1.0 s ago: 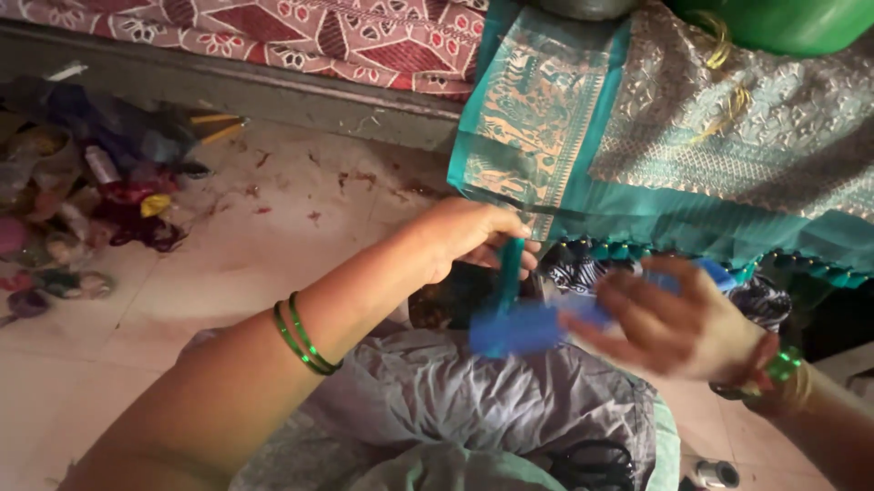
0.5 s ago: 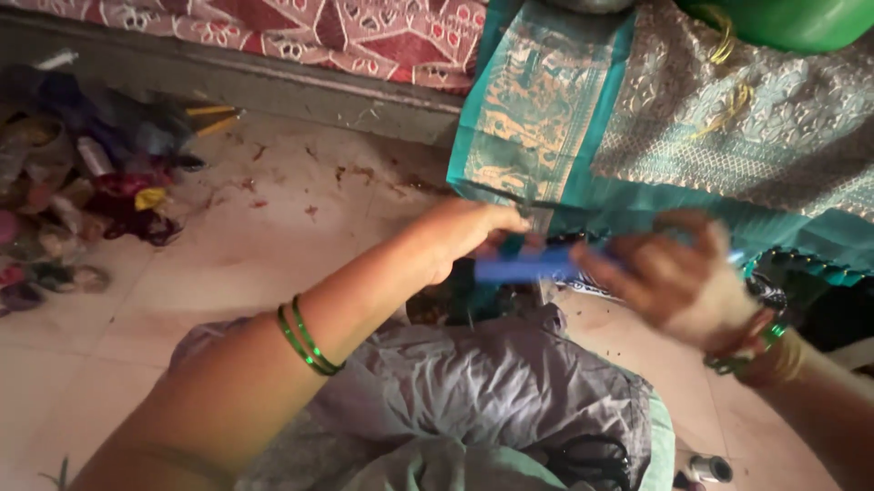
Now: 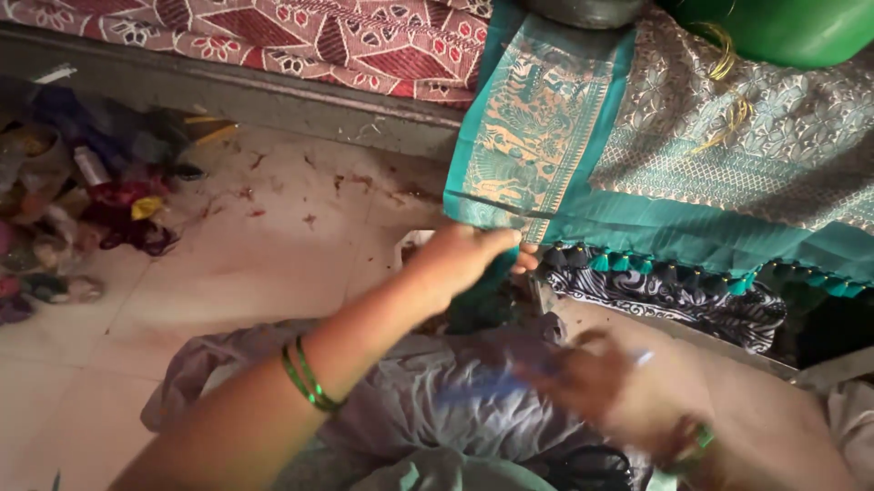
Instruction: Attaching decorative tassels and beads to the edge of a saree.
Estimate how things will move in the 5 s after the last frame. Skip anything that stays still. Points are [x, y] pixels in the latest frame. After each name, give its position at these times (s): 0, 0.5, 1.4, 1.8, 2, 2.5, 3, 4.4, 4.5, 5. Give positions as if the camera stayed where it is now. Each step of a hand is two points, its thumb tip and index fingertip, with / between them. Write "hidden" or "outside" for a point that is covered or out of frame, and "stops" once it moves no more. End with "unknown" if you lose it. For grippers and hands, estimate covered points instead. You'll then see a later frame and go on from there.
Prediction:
blue plastic comb: [526, 379] [501, 436] stops
teal thread tassel: [489, 280] [510, 317] [495, 304] [524, 305] [497, 292] [511, 295] [499, 300] [468, 315] [467, 315] [477, 319]
teal and gold saree: [669, 157] [688, 174] [683, 184] [697, 169] [697, 168] [692, 160] [649, 167] [634, 170] [640, 172] [657, 179]
thin gold thread strand: hidden hidden hidden [746, 127] [753, 122] [694, 207] hidden [566, 271] [553, 270] [508, 259]
left hand: [518, 242]/[529, 244] [521, 281]/[528, 281] [513, 266]/[513, 275] [509, 258]/[518, 266] [510, 258]/[517, 259] [513, 254]/[515, 260] [504, 244]/[513, 250] [515, 251]/[517, 262] [518, 256]/[512, 268] [516, 279]/[526, 276]
right hand: [555, 383]/[524, 357] [538, 248]/[531, 247] [510, 283]/[495, 285] [715, 219]/[724, 207] [748, 151]/[759, 143] [692, 223]/[694, 223] [705, 320]/[667, 317] [617, 323]/[608, 281] [605, 307]/[588, 265] [510, 252]/[499, 241]

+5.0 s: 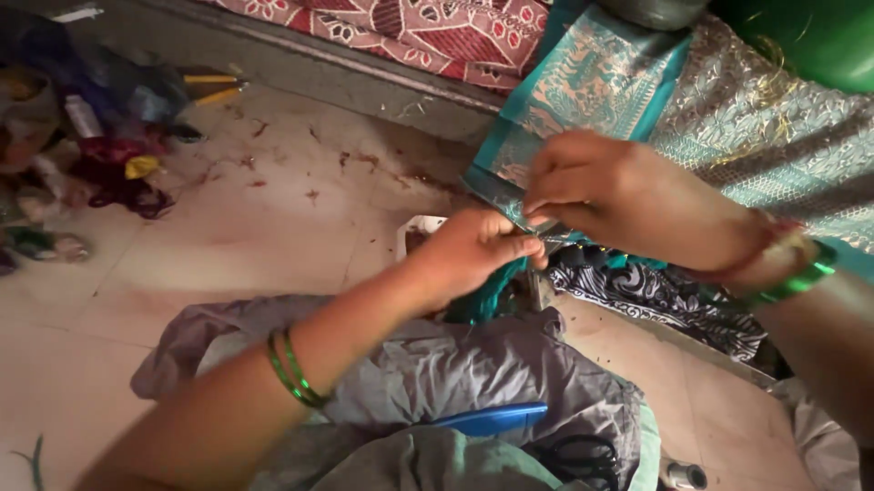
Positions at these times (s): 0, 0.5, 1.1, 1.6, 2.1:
teal thread tassel: [492, 289] [508, 272] [528, 252] [518, 245] [513, 253]
teal and gold saree: [696, 157] [719, 164] [700, 149] [701, 152] [702, 156]
thin gold thread strand: [533, 229] [544, 218] [555, 240] [550, 215] [537, 223]
left hand: [537, 251]/[545, 249] [535, 233]/[538, 220] [538, 237]/[539, 234] [535, 239]/[537, 227] [536, 235]/[531, 230]
right hand: [545, 220]/[535, 207] [546, 197]/[541, 194] [588, 260]/[566, 243] [562, 208]/[557, 191] [567, 229]/[546, 214]

